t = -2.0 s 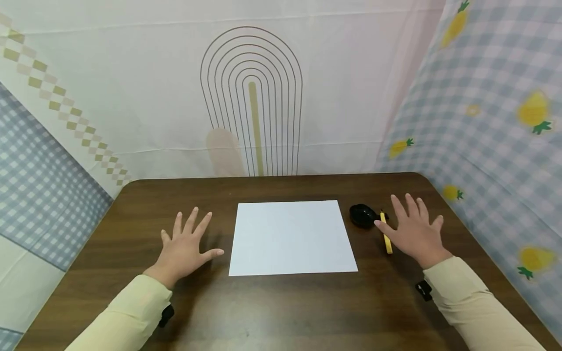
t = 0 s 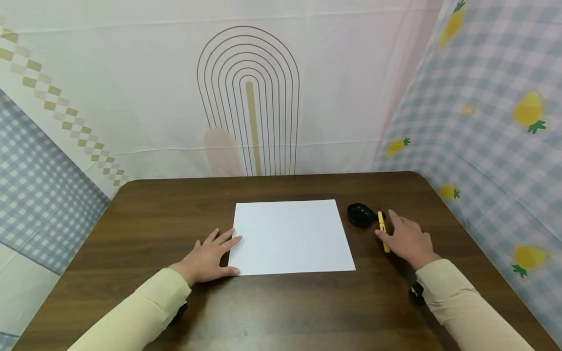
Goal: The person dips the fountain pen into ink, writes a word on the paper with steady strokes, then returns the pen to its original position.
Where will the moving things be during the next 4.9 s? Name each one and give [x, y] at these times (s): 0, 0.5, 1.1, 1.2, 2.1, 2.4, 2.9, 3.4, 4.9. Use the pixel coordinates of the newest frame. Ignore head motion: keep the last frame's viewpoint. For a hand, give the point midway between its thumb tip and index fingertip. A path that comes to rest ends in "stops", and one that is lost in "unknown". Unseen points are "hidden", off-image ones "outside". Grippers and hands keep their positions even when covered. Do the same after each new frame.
yellow fountain pen: [383, 231] [383, 231] [383, 231] [383, 231] [383, 232] [383, 231] [383, 230] [381, 224] [377, 217]
right hand: [384, 221] [385, 225] [387, 230] [387, 231] [386, 237] [386, 238] [387, 237] [387, 231] [383, 221]

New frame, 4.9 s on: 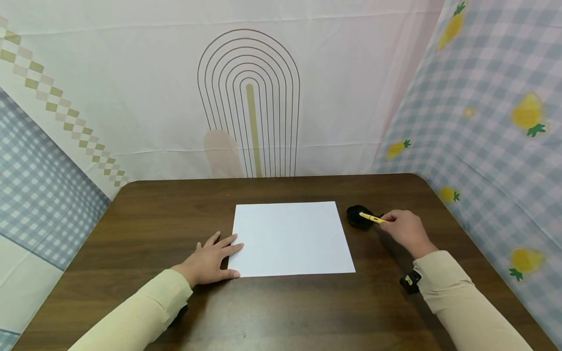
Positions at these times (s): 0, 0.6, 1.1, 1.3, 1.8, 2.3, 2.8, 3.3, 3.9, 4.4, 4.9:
yellow fountain pen: [377, 219] [377, 219] [377, 220] [377, 220] [376, 221] [379, 219] [380, 217] [382, 215] [379, 212] [372, 204] [362, 203]
right hand: [383, 223] [381, 223] [381, 224] [381, 225] [381, 224] [383, 221] [384, 217] [384, 214] [384, 209] [377, 203] [366, 201]

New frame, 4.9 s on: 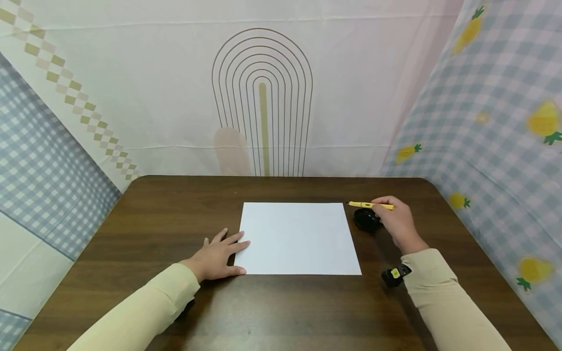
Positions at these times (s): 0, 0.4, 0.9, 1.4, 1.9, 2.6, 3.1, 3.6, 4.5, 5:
yellow fountain pen: [371, 206] [362, 205] [350, 205] [339, 206] [328, 208] [318, 213] [312, 214] [306, 215] stops
right hand: [375, 204] [366, 204] [354, 203] [341, 204] [332, 206] [321, 210] [314, 213] [309, 213] [304, 216] [304, 216]

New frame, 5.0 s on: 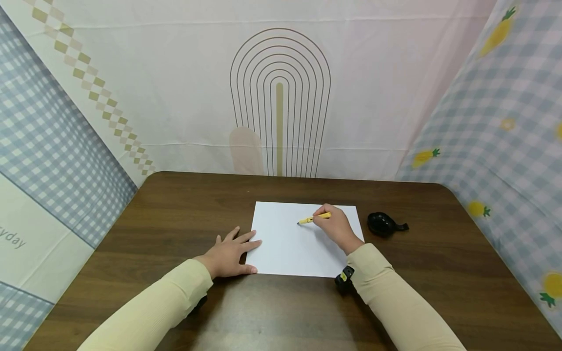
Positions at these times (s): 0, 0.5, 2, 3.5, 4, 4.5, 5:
yellow fountain pen: [314, 218] [313, 219] [321, 219] [339, 219] stops
right hand: [316, 217] [315, 218] [324, 219] [342, 218] [347, 217] [348, 217] [344, 214]

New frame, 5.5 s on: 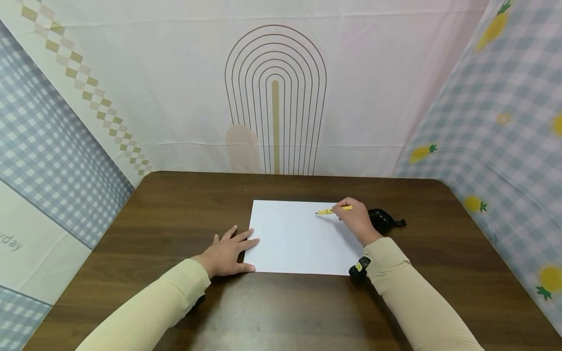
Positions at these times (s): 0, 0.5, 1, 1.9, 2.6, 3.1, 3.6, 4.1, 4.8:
yellow fountain pen: [334, 211] [330, 210] [329, 210] [328, 212] [326, 217] [325, 220] [323, 223] [322, 227] [316, 233]
right hand: [336, 208] [332, 207] [332, 208] [331, 211] [331, 216] [329, 219] [328, 223] [326, 226] [321, 232]

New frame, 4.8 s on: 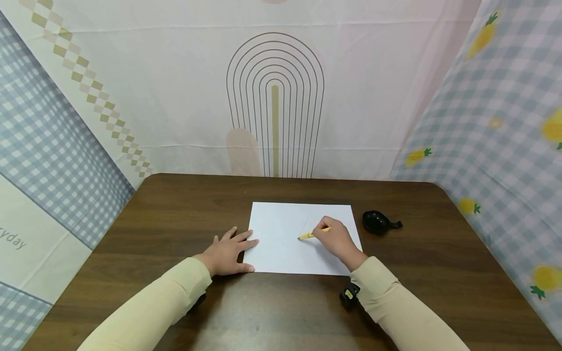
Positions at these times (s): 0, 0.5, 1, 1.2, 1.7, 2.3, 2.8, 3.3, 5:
yellow fountain pen: [314, 233] [312, 236] [313, 235] [317, 232] [321, 227] [323, 222] [322, 221] [323, 222] [336, 231]
right hand: [319, 232] [317, 235] [318, 234] [320, 231] [324, 226] [325, 221] [325, 220] [326, 222] [340, 232]

